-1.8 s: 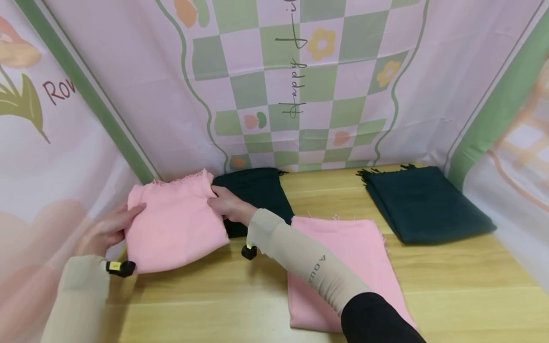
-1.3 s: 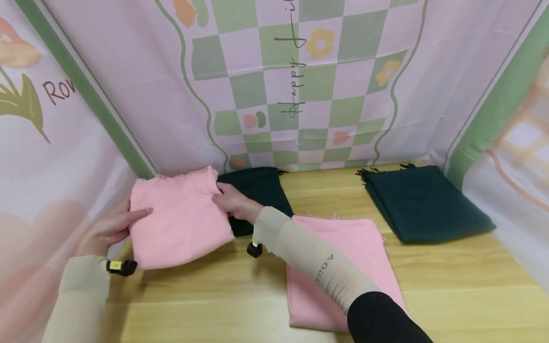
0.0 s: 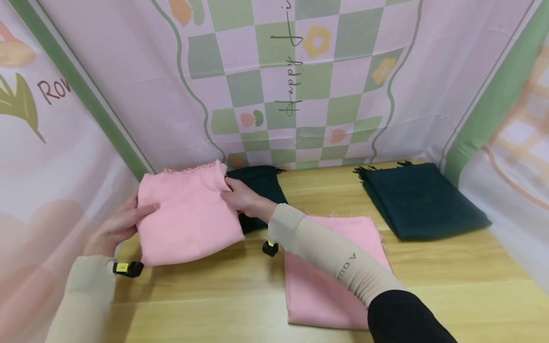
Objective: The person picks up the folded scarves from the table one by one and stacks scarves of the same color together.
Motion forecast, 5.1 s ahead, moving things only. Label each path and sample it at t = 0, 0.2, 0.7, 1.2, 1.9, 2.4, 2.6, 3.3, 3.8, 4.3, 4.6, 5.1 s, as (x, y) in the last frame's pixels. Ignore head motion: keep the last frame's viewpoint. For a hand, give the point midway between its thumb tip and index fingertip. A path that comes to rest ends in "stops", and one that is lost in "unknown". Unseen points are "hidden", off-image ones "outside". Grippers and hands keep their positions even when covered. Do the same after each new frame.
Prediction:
folded pink scarf: (189, 214) (189, 214) (196, 214) (202, 214) (210, 214) (215, 214) (218, 214) (230, 212) (237, 212) (244, 212) (248, 213) (254, 211)
left hand: (166, 191) (168, 191) (175, 192) (180, 190) (188, 188) (194, 188) (197, 188) (207, 186) (215, 186) (220, 184) (224, 184) (229, 182)
right hand: (230, 187) (232, 185) (238, 188) (245, 188) (254, 189) (259, 189) (262, 188) (273, 184) (280, 185) (287, 185) (291, 185) (297, 183)

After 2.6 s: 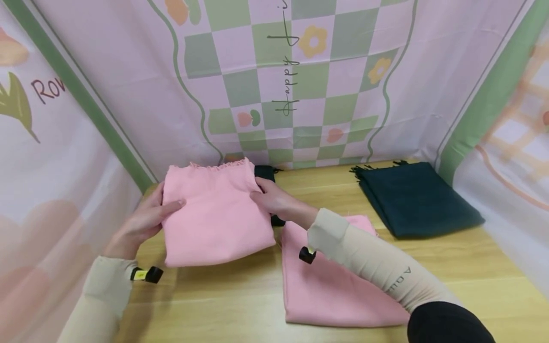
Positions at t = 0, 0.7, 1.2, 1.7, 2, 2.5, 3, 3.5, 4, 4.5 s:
folded pink scarf: (215, 213) (227, 212) (234, 211) (241, 212) (245, 212) (252, 211) (258, 210) (268, 210) (276, 211) (286, 212)
left hand: (194, 188) (205, 185) (212, 186) (217, 184) (221, 184) (226, 182) (232, 181) (242, 181) (250, 182) (259, 183)
right hand: (259, 188) (270, 184) (277, 185) (284, 184) (288, 184) (294, 183) (300, 182) (310, 182) (318, 182) (327, 183)

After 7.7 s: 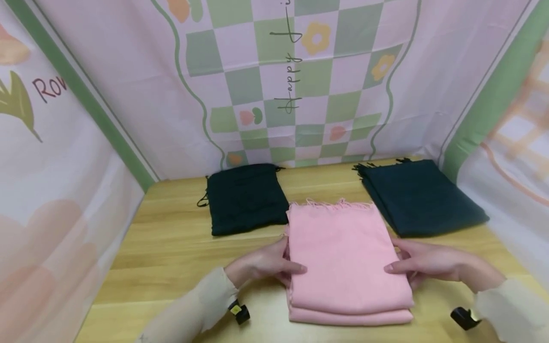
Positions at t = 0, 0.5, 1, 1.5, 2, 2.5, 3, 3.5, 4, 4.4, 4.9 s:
left hand: (314, 249) (310, 252) (315, 221) (312, 212) (308, 217) (306, 220) (306, 220) (300, 224) (286, 223) (277, 218) (266, 215)
right hand: (395, 252) (396, 252) (381, 211) (371, 204) (371, 203) (374, 210) (377, 215) (378, 218) (371, 214) (358, 211) (347, 209)

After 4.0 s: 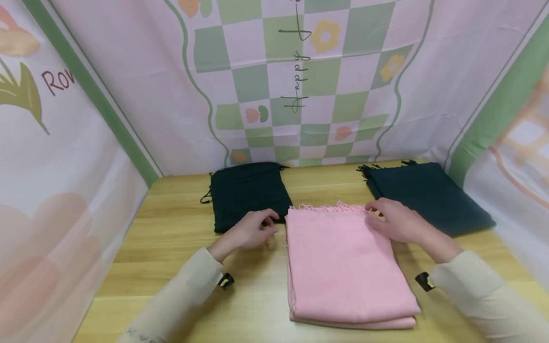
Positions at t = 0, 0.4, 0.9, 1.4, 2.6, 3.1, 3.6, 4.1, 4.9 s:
left hand: (289, 223) (280, 217) (270, 214) (258, 206) (244, 193) (233, 185) (228, 184) (227, 188) (231, 193)
right hand: (376, 216) (362, 213) (352, 210) (334, 198) (305, 184) (298, 179) (294, 181) (287, 182) (284, 181)

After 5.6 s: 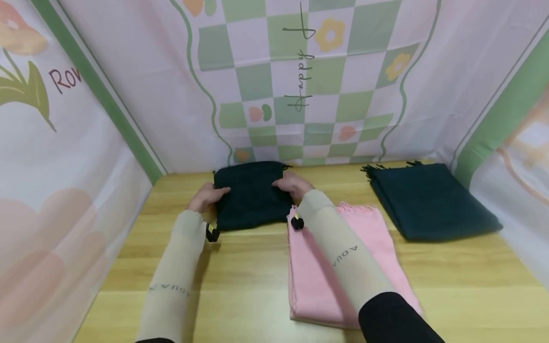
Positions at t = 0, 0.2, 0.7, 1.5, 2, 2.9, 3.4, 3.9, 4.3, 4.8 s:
folded dark green scarf: (253, 194) (252, 195) (253, 195) (252, 195) (252, 196) (248, 192) (243, 190) (239, 189) (237, 192) (239, 196)
left hand: (234, 188) (231, 187) (234, 191) (238, 190) (236, 191) (233, 183) (228, 178) (224, 176) (223, 178) (224, 181)

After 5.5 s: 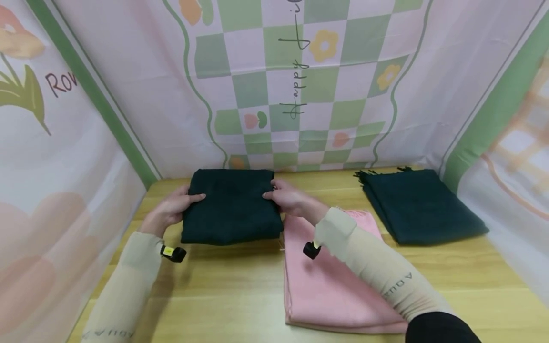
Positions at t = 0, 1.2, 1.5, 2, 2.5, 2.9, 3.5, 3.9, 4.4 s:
folded dark green scarf: (232, 206) (230, 222) (229, 225) (229, 228) (228, 232) (228, 235) (227, 241) (227, 244) (227, 250)
left hand: (218, 191) (216, 207) (217, 208) (216, 211) (215, 214) (214, 215) (215, 221) (214, 224) (214, 229)
right hand: (278, 186) (275, 203) (273, 208) (273, 210) (271, 217) (274, 216) (274, 223) (275, 225) (275, 230)

